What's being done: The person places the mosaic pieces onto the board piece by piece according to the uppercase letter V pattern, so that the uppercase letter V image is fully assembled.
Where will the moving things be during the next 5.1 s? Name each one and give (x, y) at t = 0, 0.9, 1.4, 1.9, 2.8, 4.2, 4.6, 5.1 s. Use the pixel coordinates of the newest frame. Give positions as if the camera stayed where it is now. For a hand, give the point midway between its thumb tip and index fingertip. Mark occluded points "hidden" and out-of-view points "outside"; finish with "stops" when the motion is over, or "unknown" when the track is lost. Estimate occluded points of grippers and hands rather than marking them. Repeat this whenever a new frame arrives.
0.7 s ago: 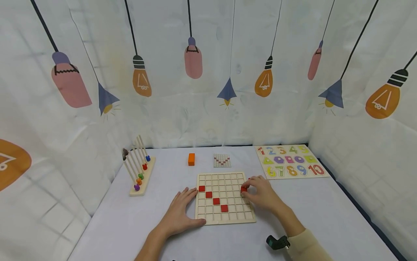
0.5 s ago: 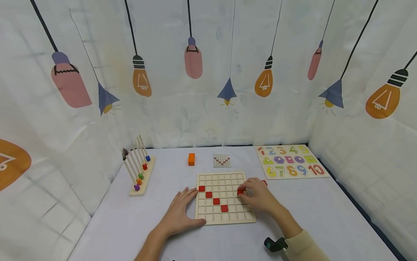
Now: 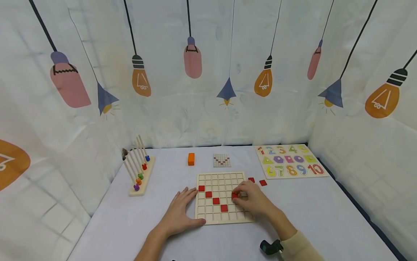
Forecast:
right hand: (226, 200) (222, 203) (223, 203) (228, 195) (239, 183) (244, 183) (245, 182) (241, 180)

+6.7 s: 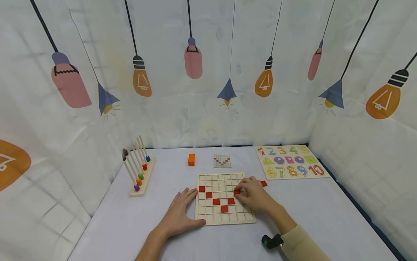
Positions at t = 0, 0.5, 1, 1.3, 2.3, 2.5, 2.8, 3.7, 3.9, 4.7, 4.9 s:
right hand: (229, 196) (229, 196) (229, 196) (232, 192) (246, 185) (250, 185) (254, 186) (257, 187) (257, 187) (253, 187) (251, 187)

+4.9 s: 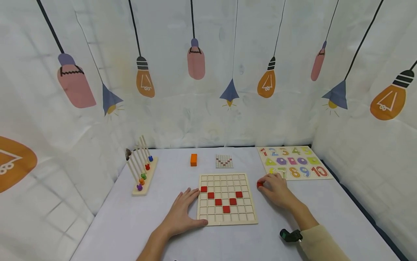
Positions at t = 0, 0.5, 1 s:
right hand: (253, 188) (244, 188) unknown

